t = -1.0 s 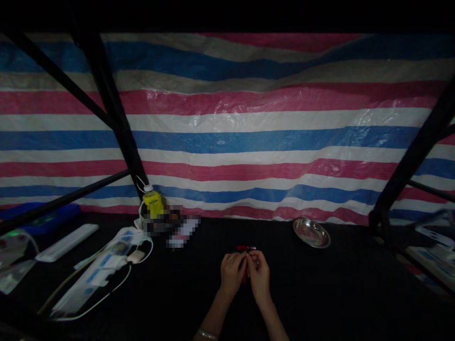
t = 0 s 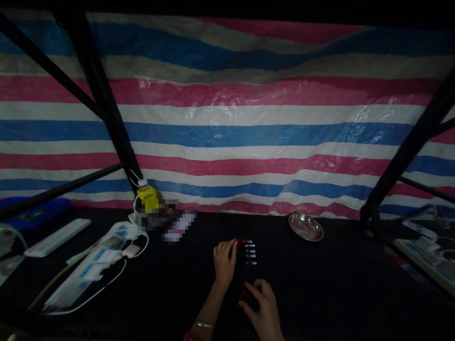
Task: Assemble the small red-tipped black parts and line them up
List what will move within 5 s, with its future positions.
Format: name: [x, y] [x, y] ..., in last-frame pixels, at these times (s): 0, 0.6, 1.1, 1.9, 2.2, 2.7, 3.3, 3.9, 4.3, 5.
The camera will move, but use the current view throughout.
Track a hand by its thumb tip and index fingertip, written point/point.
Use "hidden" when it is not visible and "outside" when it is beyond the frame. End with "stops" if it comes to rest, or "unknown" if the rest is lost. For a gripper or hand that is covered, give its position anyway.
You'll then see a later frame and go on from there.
red pen: [243, 242] [243, 242] [243, 242] [243, 242] [243, 242] [242, 240] [240, 237] [229, 236] [233, 232] [238, 235]
left hand: [235, 245]/[237, 241] [245, 252]/[248, 249] [245, 252]/[247, 251] [245, 251]/[246, 250] [244, 251]/[245, 250] [244, 251]/[244, 246] [231, 244]/[231, 236] [228, 241]/[227, 235] [229, 241]/[231, 237] [233, 243]/[237, 242]
right hand: [242, 299]/[244, 284] [258, 247]/[257, 244] [254, 244]/[255, 242] [250, 242]/[251, 241] [250, 242]/[250, 241] [250, 245]/[250, 241] [252, 234]/[253, 233] [234, 229]/[233, 225] [241, 225]/[241, 221] [244, 225]/[242, 219]

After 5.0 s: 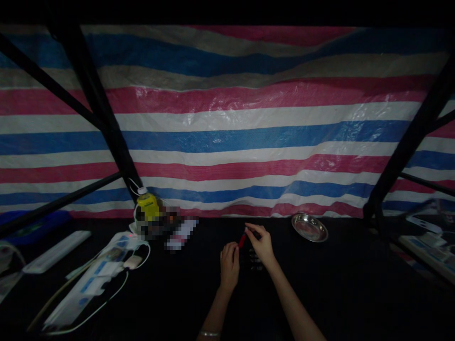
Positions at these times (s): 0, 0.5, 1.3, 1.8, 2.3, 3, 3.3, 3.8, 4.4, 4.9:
left hand: [237, 249]/[241, 247] [227, 247]/[230, 243] [241, 251]/[243, 243] [238, 250]/[237, 243] [238, 249]/[236, 241] [221, 248]/[219, 244] [224, 247]/[224, 246] [229, 247]/[228, 244] stops
right hand: [248, 230]/[245, 224] [255, 237]/[256, 236] [257, 245]/[256, 243] [258, 244]/[256, 244] [259, 243]/[257, 244] [270, 245]/[268, 240] [273, 250]/[270, 246] [275, 249]/[273, 243] [278, 251]/[272, 243] [279, 253]/[273, 245]

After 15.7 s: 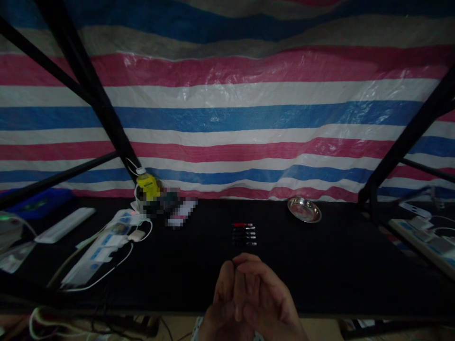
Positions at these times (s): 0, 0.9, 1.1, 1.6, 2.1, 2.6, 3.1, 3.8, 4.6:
black pen: [244, 243] [244, 243] [244, 243] [244, 243] [244, 243] [244, 243] [242, 241] [243, 247] [258, 236]
left hand: [233, 307]/[225, 300] [235, 307]/[226, 304] [235, 307]/[228, 304] [246, 302]/[234, 313] [248, 327]/[233, 338] [232, 249]/[230, 254] [229, 251]/[231, 248] [222, 245]/[226, 248] [226, 245]/[228, 245]
right hand: [248, 315]/[240, 270] [253, 315]/[242, 274] [251, 316]/[242, 274] [259, 303]/[243, 270] [266, 311]/[249, 286] [257, 246]/[254, 244] [254, 246]/[251, 240] [250, 251]/[249, 248] [260, 235]/[258, 238]

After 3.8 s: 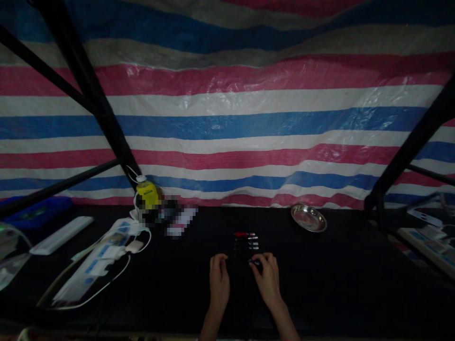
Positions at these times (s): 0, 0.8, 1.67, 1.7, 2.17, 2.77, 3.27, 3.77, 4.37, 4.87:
black pen: [246, 260] [263, 248] [251, 255] [251, 255] [246, 246] [247, 260] stops
black pen: [247, 247] [247, 247] [247, 247] [247, 247] [247, 247] [247, 247] [247, 247] [246, 248] [247, 248] [273, 237]
left hand: [224, 257]/[228, 260] [228, 257]/[230, 257] [249, 251]/[246, 244] [248, 251]/[246, 246] [237, 248]/[236, 246] [240, 262]/[242, 258] [237, 259]/[240, 253] [237, 258]/[237, 250] [229, 252]/[229, 252] [227, 251]/[227, 251]
right hand: [253, 263]/[252, 260] [264, 246]/[261, 250] [253, 256]/[250, 261] [253, 256]/[250, 261] [260, 255]/[257, 246] [277, 233]/[277, 226] [273, 236]/[271, 227] [259, 247]/[257, 244] [256, 249]/[256, 247] [276, 235]/[275, 234]

